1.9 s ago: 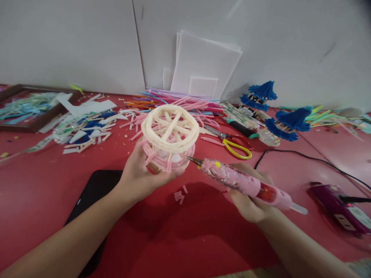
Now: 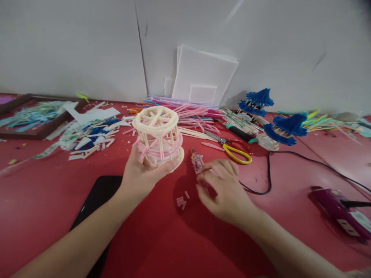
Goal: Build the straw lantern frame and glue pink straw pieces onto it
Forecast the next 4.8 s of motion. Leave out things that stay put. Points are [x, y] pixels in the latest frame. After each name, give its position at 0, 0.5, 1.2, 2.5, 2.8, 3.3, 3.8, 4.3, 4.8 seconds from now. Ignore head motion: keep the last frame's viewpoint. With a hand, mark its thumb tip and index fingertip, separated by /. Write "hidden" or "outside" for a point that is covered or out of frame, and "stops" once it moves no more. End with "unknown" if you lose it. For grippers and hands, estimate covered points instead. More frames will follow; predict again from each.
cream and pink straw lantern frame: [159, 140] [162, 141] [167, 142] [187, 157] [190, 159] stops
short pink straw piece: [187, 195] [186, 189] [190, 178] [205, 180] [203, 182] stops
left hand: [180, 158]/[164, 135] [180, 161]/[164, 139] [183, 167]/[169, 142] [193, 186]/[183, 151] [196, 189]/[187, 152] stops
right hand: [203, 183]/[199, 181] [189, 189]/[188, 192] [196, 177]/[193, 180] [203, 181]/[205, 177] [206, 183]/[202, 183] [205, 184]/[204, 183] [206, 185]/[205, 184] [202, 186]/[203, 185] [206, 186]/[203, 185]

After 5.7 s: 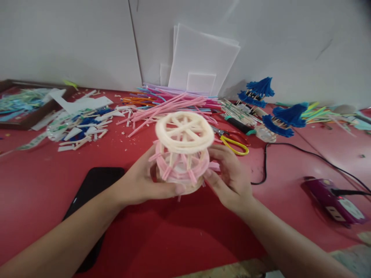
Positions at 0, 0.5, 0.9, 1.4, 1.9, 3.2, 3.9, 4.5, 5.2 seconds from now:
cream and pink straw lantern frame: [183, 153] [180, 155] [160, 139] [160, 136] [164, 138] [146, 130] [159, 135] [181, 146] [186, 152]
pink hot glue gun: [213, 166] [205, 166] [201, 166] [243, 171] [233, 173] [208, 160] stops
short pink straw piece: [179, 198] [179, 198] [179, 198] [179, 198] [179, 198] [179, 198] [179, 200] [199, 169] [196, 172]
left hand: [187, 186]/[187, 143] [192, 189]/[194, 161] [182, 171]/[174, 138] [181, 160]/[172, 137] [185, 164]/[178, 141] [166, 140]/[161, 135] [179, 151]/[171, 137] [187, 173]/[175, 143] [191, 180]/[181, 144]
right hand: [204, 170]/[203, 156] [201, 172]/[203, 162] [218, 171]/[209, 158] [222, 168]/[221, 166] [220, 176]/[220, 177] [219, 167]/[210, 153] [185, 197]/[178, 199] [203, 172]/[201, 171] [201, 173]/[206, 173]

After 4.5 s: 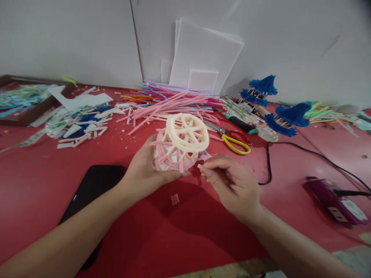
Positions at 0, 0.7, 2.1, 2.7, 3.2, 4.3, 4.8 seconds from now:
cream and pink straw lantern frame: [181, 144] [187, 150] [188, 151] [189, 158] [185, 152] [169, 134] [170, 135]
short pink straw piece: [201, 168] [197, 170] [198, 177] [198, 189] hidden hidden hidden
left hand: [188, 171]/[176, 141] [192, 179]/[182, 142] [191, 183]/[181, 140] [190, 196]/[196, 156] [190, 183]/[188, 149] [182, 163]/[167, 136] [183, 165]/[168, 135]
right hand: [205, 170]/[202, 169] [203, 172]/[207, 171] [200, 174]/[209, 174] [208, 171]/[207, 161] [201, 170]/[197, 175] unknown

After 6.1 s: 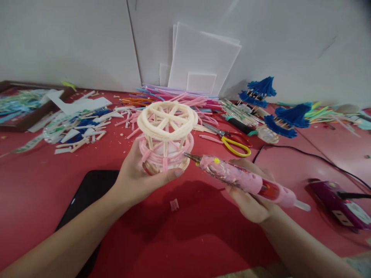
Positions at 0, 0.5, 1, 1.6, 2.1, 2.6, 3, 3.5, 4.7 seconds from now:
cream and pink straw lantern frame: [166, 138] [166, 137] [165, 136] [147, 129] [149, 131] [158, 134] [176, 141] [176, 142] [190, 153]
pink hot glue gun: [246, 181] [246, 181] [244, 180] [199, 164] [202, 162] stops
short pink straw piece: [177, 204] [177, 204] [177, 204] [177, 204] [177, 206] [191, 187] [196, 178] stops
small clump of pink straw pieces: [174, 205] [174, 205] [174, 205] [174, 205] [174, 205] [187, 196] [187, 189] hidden hidden
left hand: [182, 171]/[166, 138] [182, 168]/[167, 134] [183, 167]/[170, 132] [173, 146]/[164, 143] [175, 146]/[171, 147] [178, 154]/[168, 140] [183, 168]/[169, 141] [186, 171]/[167, 143] [186, 180]/[174, 143]
right hand: [229, 182]/[226, 181] [231, 180]/[233, 185] [229, 182]/[228, 181] [207, 174]/[198, 161] [178, 204]/[178, 204] [196, 187]/[196, 191] [200, 180]/[197, 178] [203, 176]/[203, 180] [204, 173]/[206, 172]

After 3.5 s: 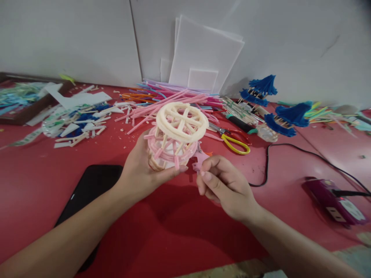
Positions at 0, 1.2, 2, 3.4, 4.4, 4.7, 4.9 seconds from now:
cream and pink straw lantern frame: [177, 137] [190, 149] [190, 149] [190, 150] [192, 152] [172, 137] [164, 133]
left hand: [186, 166]/[167, 139] [185, 175]/[174, 139] [187, 178]/[173, 138] [184, 175]/[174, 140] [188, 179]/[177, 142] [188, 166]/[181, 135] [184, 157]/[183, 142]
right hand: [203, 171]/[203, 176] [204, 168]/[205, 168] [205, 171]/[204, 176] [203, 167]/[202, 177] [201, 171]/[203, 180] [195, 176]/[194, 185] [199, 180]/[180, 187]

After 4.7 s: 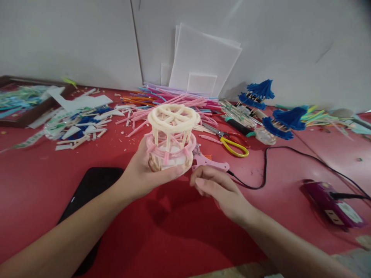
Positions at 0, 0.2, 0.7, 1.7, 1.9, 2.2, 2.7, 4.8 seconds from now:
cream and pink straw lantern frame: [172, 140] [165, 136] [187, 151] [165, 137] [165, 135] [164, 133] [167, 134] [146, 126]
pink hot glue gun: [203, 161] [203, 161] [206, 159] [209, 158] [219, 164] [234, 174] [231, 173] [214, 164]
left hand: [188, 168]/[181, 138] [184, 160]/[183, 145] [188, 180]/[191, 154] [186, 168]/[183, 143] [186, 163]/[177, 136] [183, 159]/[170, 136] [182, 161]/[163, 135] [173, 143]/[164, 126]
right hand: [195, 178]/[194, 187] [198, 183]/[179, 189] [201, 171]/[199, 169] [216, 165]/[210, 154] unknown

